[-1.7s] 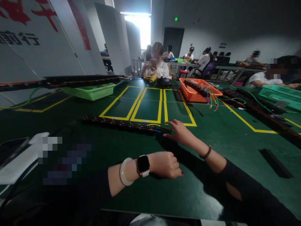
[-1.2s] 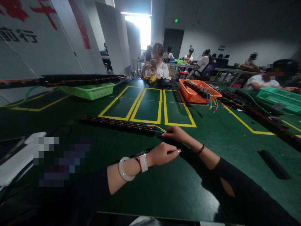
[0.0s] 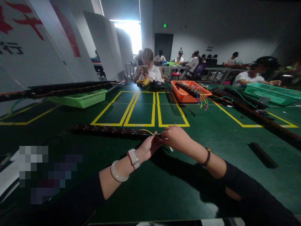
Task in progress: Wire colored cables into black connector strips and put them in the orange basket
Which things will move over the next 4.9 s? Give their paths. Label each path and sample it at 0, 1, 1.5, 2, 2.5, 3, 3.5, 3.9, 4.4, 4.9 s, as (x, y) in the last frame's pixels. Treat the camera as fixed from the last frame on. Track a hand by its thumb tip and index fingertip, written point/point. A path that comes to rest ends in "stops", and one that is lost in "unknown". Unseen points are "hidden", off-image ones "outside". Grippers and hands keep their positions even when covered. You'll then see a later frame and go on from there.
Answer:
black connector strip with colored cables: (118, 132) (118, 132) (118, 132) (118, 132) (118, 131) (118, 131) (118, 131) (119, 132) (116, 128) (169, 85)
left hand: (157, 133)/(160, 136) (159, 133)/(163, 136) (158, 135)/(163, 136) (160, 134)/(165, 137) (160, 135)/(163, 138) (160, 135)/(163, 137) (170, 143)/(171, 159) (174, 149)/(169, 163) (174, 158)/(169, 167) (174, 159)/(169, 166)
right hand: (161, 139)/(165, 138) (165, 129)/(165, 130) (163, 135)/(168, 135) (169, 135)/(170, 135) (169, 135)/(170, 136) (165, 143)/(164, 140) (169, 139)/(168, 140) (159, 131)/(161, 127) (145, 131)/(147, 125) (192, 85)/(194, 77)

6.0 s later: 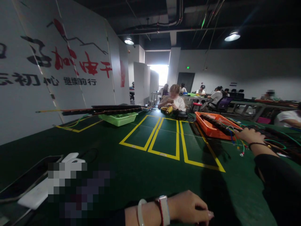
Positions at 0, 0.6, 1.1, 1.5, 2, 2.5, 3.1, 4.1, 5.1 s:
black connector strip with colored cables: hidden hidden hidden hidden (102, 112) (106, 111) (111, 110) (140, 140) (145, 163)
left hand: (212, 218)/outside (212, 204)/(206, 224) (165, 144)/(163, 149) (121, 118)/(121, 116) (118, 113)/(113, 110) unknown

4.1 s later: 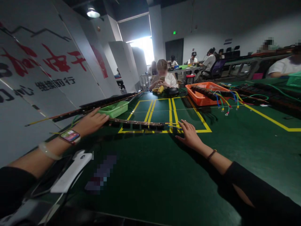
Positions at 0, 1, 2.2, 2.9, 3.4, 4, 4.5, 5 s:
black connector strip with colored cables: (134, 125) (142, 142) (138, 142) (136, 143) (135, 142) stops
left hand: (103, 124)/(109, 121) (111, 142)/(115, 131) (179, 146)/(183, 148) (177, 145)/(182, 150) (178, 146)/(183, 150) (178, 146)/(183, 148) (178, 146)/(183, 151) (178, 147)/(182, 153)
right hand: (176, 136)/(178, 123) (179, 151)/(180, 151) (181, 152)/(178, 148) (185, 157)/(184, 154) (187, 141)/(189, 142) (179, 146)/(187, 146) (183, 152)/(190, 153) (184, 149)/(190, 149)

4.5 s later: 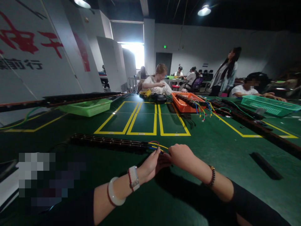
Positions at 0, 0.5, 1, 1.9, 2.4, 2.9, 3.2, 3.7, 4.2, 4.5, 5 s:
left hand: (161, 149)/(165, 153) (160, 150)/(163, 155) (161, 150)/(164, 154) (166, 154)/(169, 161) (164, 151)/(170, 155) (160, 149)/(161, 149) (160, 149)/(161, 151) (160, 148)/(164, 152) stops
right hand: (165, 154)/(171, 155) (165, 152)/(171, 152) (164, 161)/(163, 155) (165, 146)/(168, 142) (163, 148)/(165, 149) (162, 154)/(160, 152) (161, 154)/(165, 153) (169, 154)/(171, 154) (169, 145)/(172, 145) (164, 151)/(171, 150) (168, 150)/(173, 151)

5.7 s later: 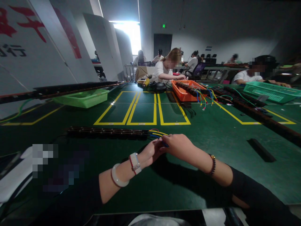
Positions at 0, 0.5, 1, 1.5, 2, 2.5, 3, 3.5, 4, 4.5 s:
left hand: (163, 140)/(164, 141) (164, 141)/(170, 145) (167, 142)/(169, 152) (165, 141)/(169, 149) (160, 137)/(165, 139) (161, 139)/(162, 140) (160, 137)/(166, 141) (161, 137)/(166, 140) (161, 138)/(164, 140) (161, 138)/(164, 141)
right hand: (162, 146)/(165, 141) (169, 141)/(169, 144) (165, 133)/(167, 134) (162, 140)/(166, 141) (163, 140)/(163, 140) (161, 141)/(164, 141) (166, 147)/(170, 146) (168, 133)/(172, 133) (165, 133)/(169, 133) (164, 145)/(171, 146)

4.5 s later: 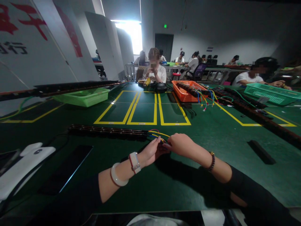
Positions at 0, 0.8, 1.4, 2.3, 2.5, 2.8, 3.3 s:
left hand: (161, 138)/(164, 142) (161, 138)/(165, 141) (163, 140)/(168, 146) (180, 207)/(171, 196) (180, 205)/(171, 195) (178, 185)/(168, 182) (176, 174)/(167, 175)
right hand: (164, 145)/(171, 146) (169, 139)/(175, 139) (169, 146)/(167, 146) (158, 144)/(160, 136) (158, 142)/(160, 141) (158, 139)/(161, 140) (156, 135)/(157, 123)

